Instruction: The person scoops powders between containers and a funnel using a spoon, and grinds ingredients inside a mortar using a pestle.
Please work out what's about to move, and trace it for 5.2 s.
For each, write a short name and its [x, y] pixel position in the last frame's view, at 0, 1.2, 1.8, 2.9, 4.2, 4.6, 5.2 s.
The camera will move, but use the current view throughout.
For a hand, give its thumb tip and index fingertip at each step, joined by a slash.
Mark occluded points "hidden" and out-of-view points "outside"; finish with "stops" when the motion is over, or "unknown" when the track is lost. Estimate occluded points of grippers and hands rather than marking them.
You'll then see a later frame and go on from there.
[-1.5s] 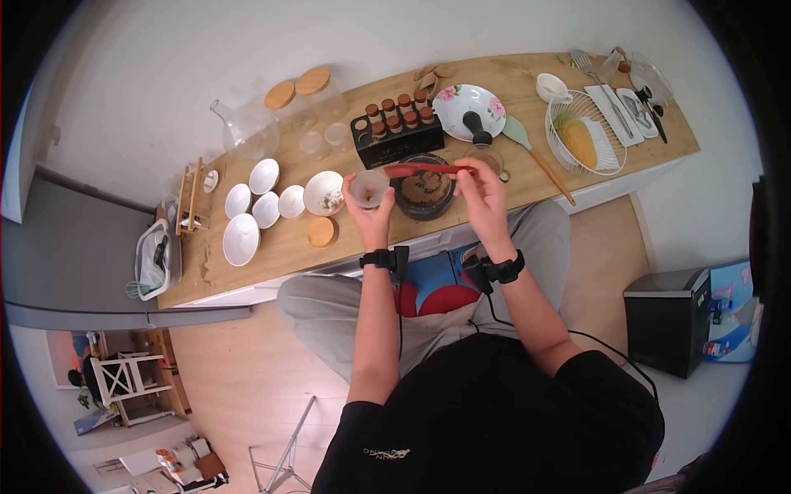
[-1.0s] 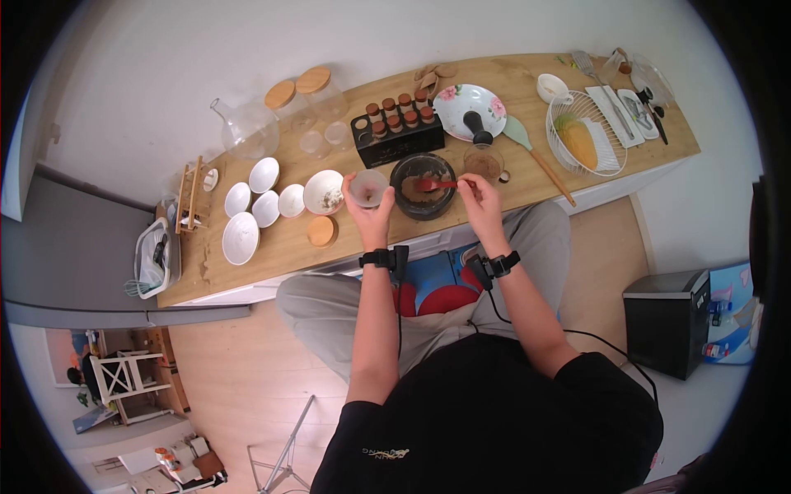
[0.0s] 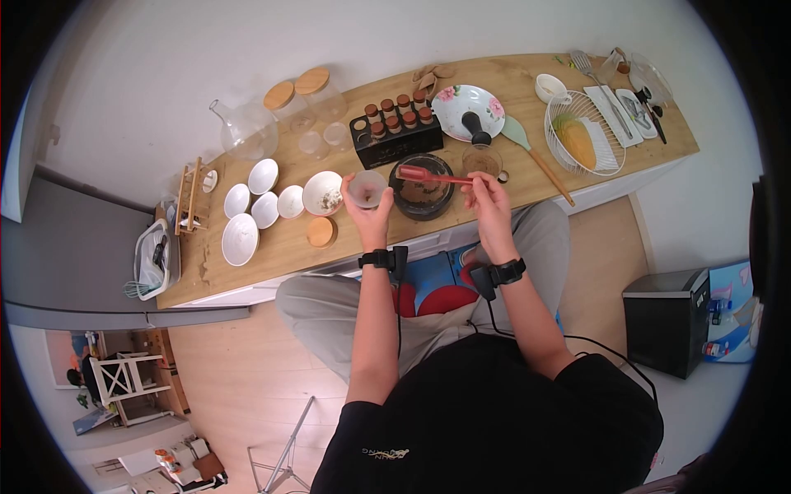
red spoon: [441, 179] [456, 179] [449, 173] [442, 188] [408, 174] [445, 165] [441, 187]
right hand: [476, 180]/[468, 176] [462, 167]/[461, 164] [448, 155]/[454, 156] [465, 187]/[461, 183] [435, 185]/[429, 172] [468, 165]/[464, 157] [460, 181]/[458, 181]

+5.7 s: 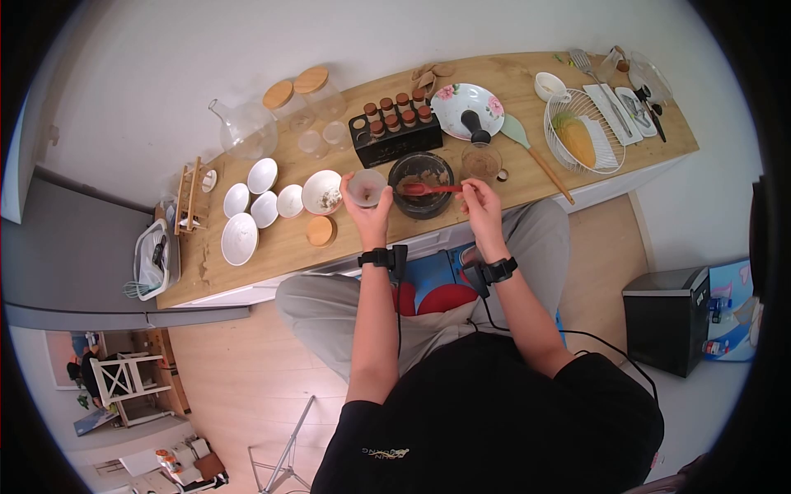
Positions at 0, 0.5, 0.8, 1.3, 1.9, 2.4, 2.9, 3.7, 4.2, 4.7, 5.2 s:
red spoon: [436, 189] [433, 170] [412, 172] [436, 162] [443, 182] [437, 187] [435, 173] [441, 164] [440, 182] [436, 191] [436, 172]
right hand: [465, 186]/[461, 184] [471, 170]/[464, 166] [442, 181]/[437, 170] [461, 170]/[456, 160] [455, 179]/[456, 175] [465, 184]/[460, 183] [472, 172]/[465, 170] [468, 168]/[463, 160] [461, 181]/[459, 177] [464, 189]/[460, 186] [473, 174]/[467, 169]

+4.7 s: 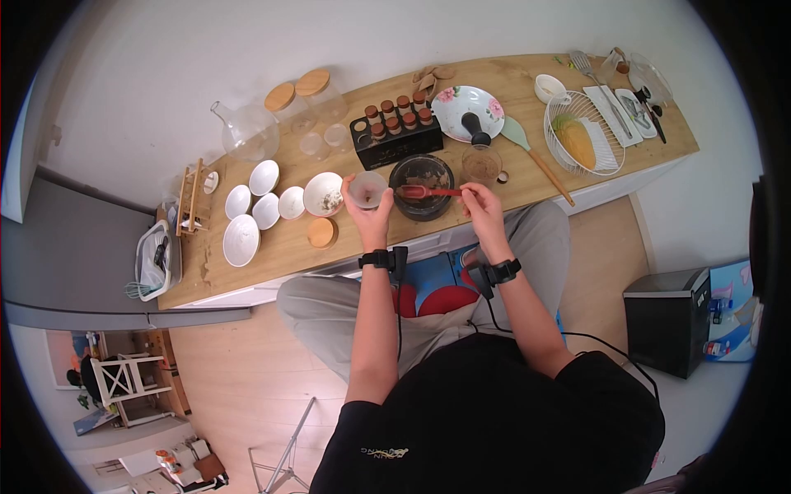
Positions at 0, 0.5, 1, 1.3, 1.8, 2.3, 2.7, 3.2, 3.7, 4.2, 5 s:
red spoon: [436, 193] [436, 174] [414, 171] [443, 165] [422, 194] [438, 184] [437, 190] [437, 189] [425, 176] [417, 172] [437, 193]
right hand: [464, 191]/[460, 188] [473, 176]/[467, 171] [440, 182]/[435, 171] [462, 165]/[459, 157] [425, 199]/[423, 188] [458, 177]/[452, 173] [466, 186]/[460, 184] [469, 189]/[462, 185] [462, 180]/[455, 171] [446, 183]/[440, 172] [455, 173]/[452, 177]

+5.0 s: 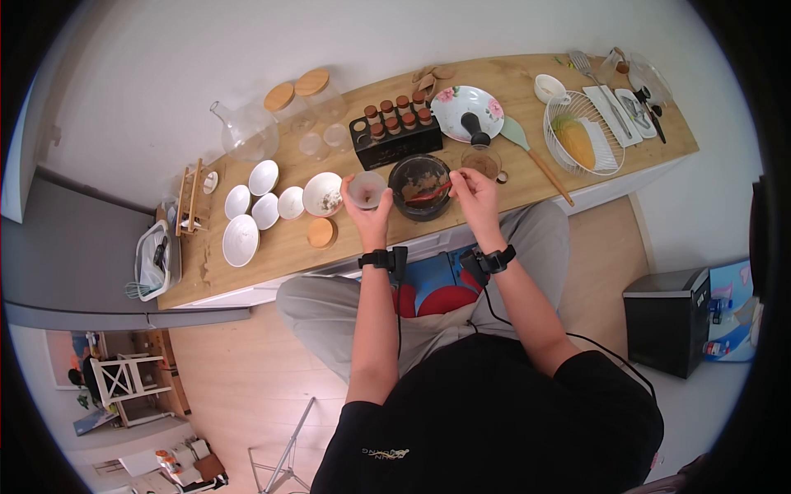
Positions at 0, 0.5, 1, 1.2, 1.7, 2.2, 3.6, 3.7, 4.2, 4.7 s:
red spoon: [436, 193] [439, 193] [439, 188] [439, 188] [436, 190] [421, 175] [438, 183] [438, 182] [449, 181] [434, 188]
right hand: [454, 173]/[451, 177] [451, 177]/[452, 178] [463, 187]/[459, 185] [463, 188]/[458, 184] [465, 189]/[460, 186] [455, 179]/[448, 170] [460, 179]/[456, 177] [459, 179]/[454, 177] [459, 176]/[459, 174] [463, 185]/[457, 185]

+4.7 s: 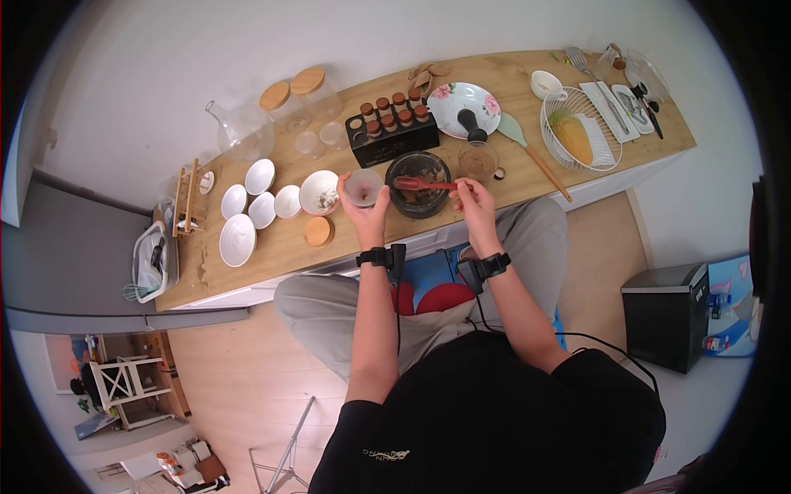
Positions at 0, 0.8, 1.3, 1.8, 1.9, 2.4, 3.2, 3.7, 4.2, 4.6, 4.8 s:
red spoon: [431, 185] [410, 175] [440, 169] [428, 192] [427, 189] [433, 179] [435, 186] [437, 182] [407, 172] [417, 162] [438, 166]
right hand: [461, 182]/[454, 182] [436, 182]/[428, 171] [447, 176]/[445, 168] [435, 198]/[432, 190] [435, 194]/[431, 187] [447, 169]/[440, 169] [464, 178]/[457, 180] [472, 179]/[463, 177] [437, 177]/[428, 166] [455, 167]/[446, 157] [474, 166]/[466, 161]

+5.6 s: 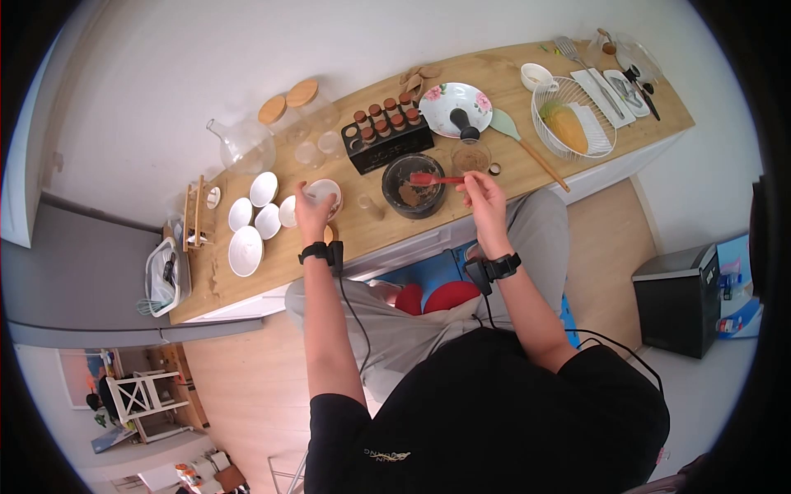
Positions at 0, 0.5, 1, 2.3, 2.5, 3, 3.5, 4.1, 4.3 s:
red spoon: [444, 180] [448, 176] [494, 146] [494, 153] [501, 151] [496, 150] [453, 163] [503, 142] [503, 142]
left hand: [332, 193]/[303, 182] [333, 203]/[311, 186] [339, 181]/[317, 166] [483, 177]/[449, 138] [482, 179]/[451, 138] [411, 172]/[400, 151] [405, 178]/[397, 166] [388, 189]/[379, 174] [390, 189]/[383, 174]
right hand: [468, 177]/[463, 174] [476, 174]/[471, 171] [522, 141]/[516, 137] [509, 147]/[504, 148] [518, 144]/[513, 146] [518, 142]/[511, 144] [464, 164]/[462, 160] [518, 142]/[516, 138] [517, 141]/[515, 137]

